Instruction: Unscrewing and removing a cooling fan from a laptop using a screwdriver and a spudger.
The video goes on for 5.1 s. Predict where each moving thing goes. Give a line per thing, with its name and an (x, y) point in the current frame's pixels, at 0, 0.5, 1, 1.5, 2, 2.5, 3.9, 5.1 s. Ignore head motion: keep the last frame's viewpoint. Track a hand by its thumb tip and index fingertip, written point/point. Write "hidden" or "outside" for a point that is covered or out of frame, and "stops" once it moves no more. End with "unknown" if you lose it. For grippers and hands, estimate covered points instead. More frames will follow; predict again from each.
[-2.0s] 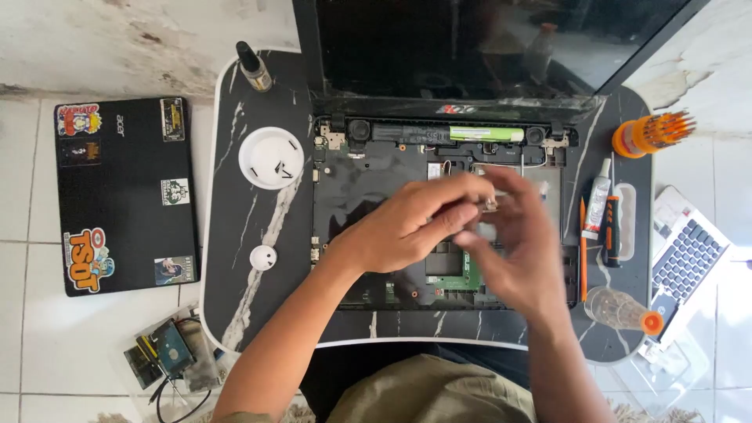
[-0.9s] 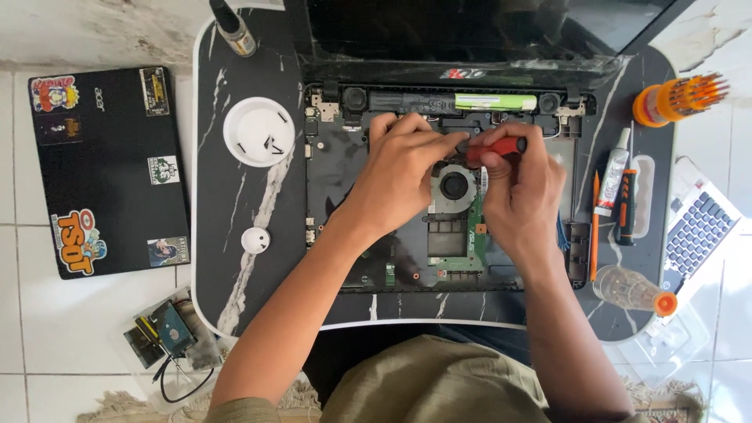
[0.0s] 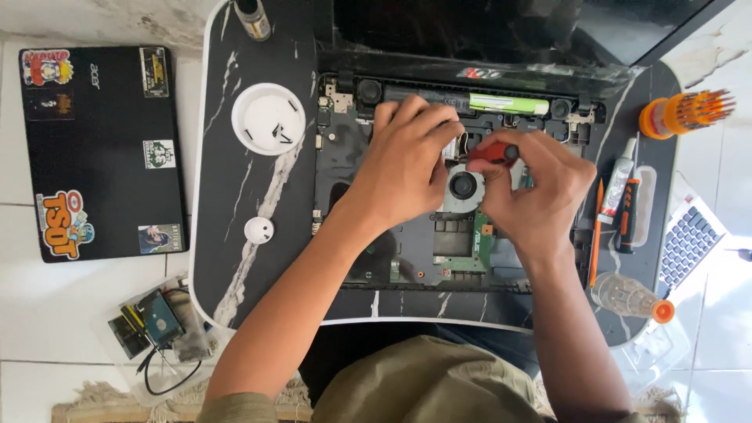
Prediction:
red-handled screwdriver: (491, 154) (495, 155) (495, 153) (526, 154) (644, 223) (575, 228) (461, 223) (455, 223)
metal screwdriver bit: (461, 161) (465, 159) (466, 158) (477, 155) (567, 182) (567, 207) (751, 120) hidden
left hand: (436, 157)/(460, 135) (436, 155)/(459, 137) (438, 154)/(458, 137) (472, 158)/(476, 156) (567, 223)/(580, 169) (589, 225)/(591, 207) (478, 188)/(475, 192) (474, 194)/(474, 188)
right hand: (461, 150)/(478, 147) (485, 136)/(474, 159) (494, 136)/(475, 160) (492, 147)/(503, 146) (653, 225)/(633, 214) (558, 239)/(568, 228) outside (739, 99)/(731, 95)

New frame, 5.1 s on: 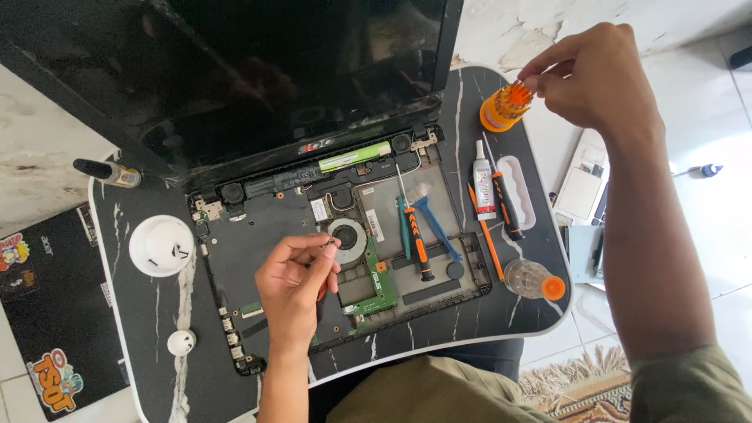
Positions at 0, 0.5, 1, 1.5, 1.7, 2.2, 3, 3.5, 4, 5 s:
red-handled screwdriver: (323, 282) (301, 260) (276, 236) (282, 236) hidden hidden hidden hidden (288, 223) (304, 261)
metal screwdriver bit: (525, 87) (541, 66) (430, 144) (325, 218) (322, 213) (320, 218) (317, 214) hidden hidden (307, 255)
left hand: (332, 251)/(330, 246) (330, 251)/(328, 246) (307, 227)/(305, 217) (303, 226)/(307, 217) (276, 214)/(282, 206) (280, 216)/(284, 212) (280, 215)/(283, 215) (282, 216)/(283, 217) (303, 223)/(303, 208) (329, 252)/(319, 267)
right hand: (536, 81)/(529, 81) (553, 64)/(550, 67) (360, 224)/(339, 228) (332, 211)/(331, 213) (330, 199)/(322, 211) (333, 199)/(322, 211) (322, 204)/(315, 214) (328, 201)/(318, 221) (325, 201)/(320, 206) (331, 237)/(301, 249)

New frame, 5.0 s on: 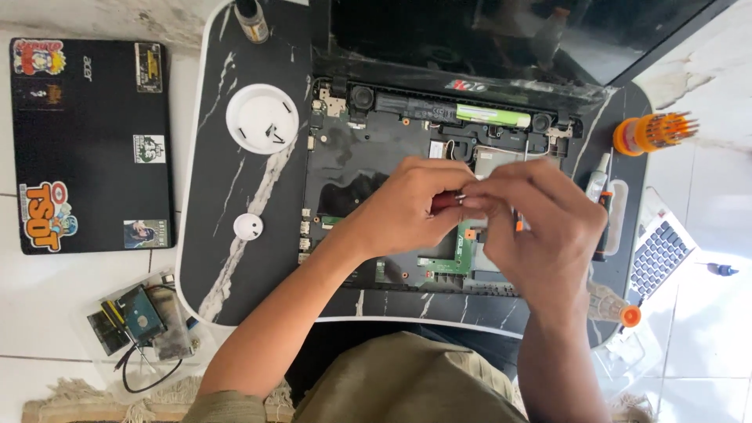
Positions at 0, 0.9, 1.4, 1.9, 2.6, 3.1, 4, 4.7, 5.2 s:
red-handled screwdriver: (447, 202) (530, 210) (525, 194) (541, 173) (493, 158) (480, 159) (472, 165) (467, 165) (466, 162)
metal screwdriver bit: (462, 197) (483, 168) (478, 171) (469, 161) (460, 160) (447, 164) hidden hidden hidden
left hand: (477, 204)/(464, 214) (471, 164)/(482, 159) (471, 171)/(474, 168) (465, 166)/(464, 159) (428, 166)/(464, 135) (423, 162)/(448, 135) (436, 163)/(464, 141) (446, 163)/(463, 148) (446, 156)/(459, 162)
right hand: (506, 189)/(472, 188) (507, 185)/(499, 149) (515, 192)/(500, 170) (510, 161)/(547, 168) (485, 164)/(494, 152) (459, 152)/(478, 155) (447, 153)/(460, 163) (469, 151)/(455, 177) (471, 149)/(456, 141)

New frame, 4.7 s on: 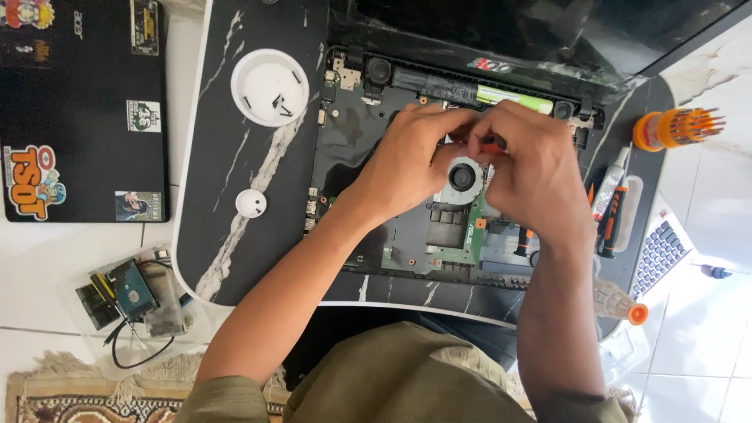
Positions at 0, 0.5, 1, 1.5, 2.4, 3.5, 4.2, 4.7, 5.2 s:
red-handled screwdriver: (490, 148) (491, 144) (492, 142) (481, 140) (485, 139) (487, 138) (489, 138) (492, 137) (500, 136)
left hand: (466, 145)/(486, 129) (465, 138)/(479, 145) (446, 138)/(464, 140) (433, 146)/(462, 138) (443, 158)/(455, 141) (448, 155)/(458, 134) (448, 154)/(459, 136) (451, 154)/(458, 135) (445, 153)/(455, 156)
right hand: (493, 133)/(477, 161) (497, 131)/(483, 121) (485, 145)/(485, 100) (476, 157)/(479, 132) (472, 130)/(476, 127) (525, 144)/(489, 129) (519, 141)/(490, 126) (491, 140)/(490, 121) (512, 130)/(505, 121)

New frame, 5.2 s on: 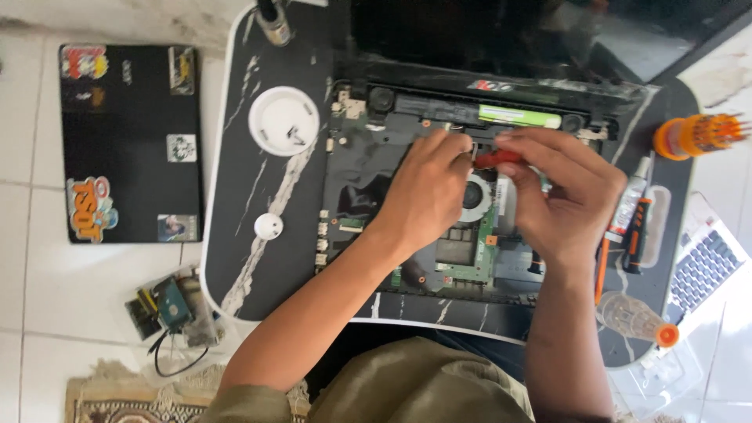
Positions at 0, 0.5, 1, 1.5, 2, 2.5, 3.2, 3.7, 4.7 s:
red-handled screwdriver: (498, 157) (525, 161) (569, 153) (564, 157) (441, 208) (407, 214) (420, 223) stops
teal plastic spudger: (536, 207) (536, 207) (536, 207) (536, 207) hidden hidden hidden hidden (522, 192)
metal screwdriver bit: hidden (484, 170) (504, 166) (497, 170) hidden hidden hidden hidden hidden
left hand: (451, 172)/(462, 174) (456, 170)/(466, 174) (258, 212)/(267, 212) (266, 225)/(269, 227) (409, 205)/(419, 196) (404, 223)/(387, 212) (435, 154)/(441, 146) (433, 154)/(443, 143) (461, 189)/(461, 146)
right hand: (509, 151)/(500, 143) (536, 152)/(537, 145) (591, 153)/(599, 130) (585, 151)/(590, 132) (432, 216)/(455, 207) (493, 153)/(485, 151) (478, 163)/(480, 156) (476, 156)/(476, 145) (521, 205)/(529, 200)

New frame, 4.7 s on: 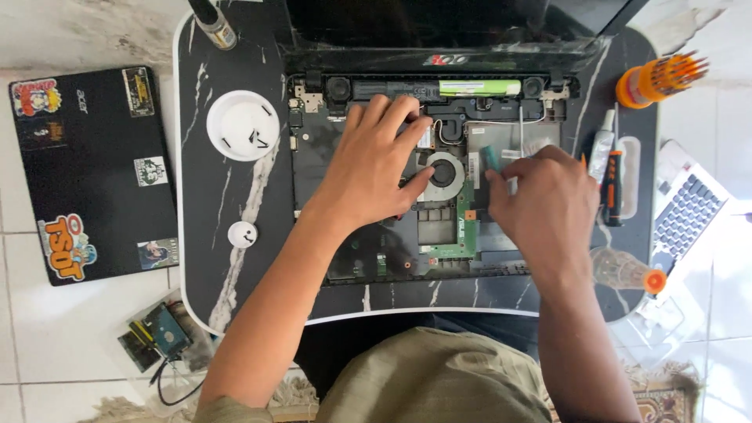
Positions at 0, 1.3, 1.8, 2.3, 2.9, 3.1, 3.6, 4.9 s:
teal plastic spudger: (491, 162) (456, 155) (450, 156) (447, 156) (445, 156) (445, 156) (449, 164) (460, 149)
left hand: (432, 169)/(424, 125) (425, 169)/(422, 119) (422, 167)/(422, 120) (419, 169)/(423, 119) (419, 168)/(424, 118) (421, 166)/(423, 119) (422, 161)/(425, 120) (431, 113)/(423, 127)
right hand: (494, 175)/(502, 170) (442, 141)/(447, 138) (439, 141)/(445, 147) (437, 142)/(444, 153) (435, 141)/(437, 140) (436, 142)/(438, 138) (440, 142)/(433, 135) (449, 134)/(448, 129)

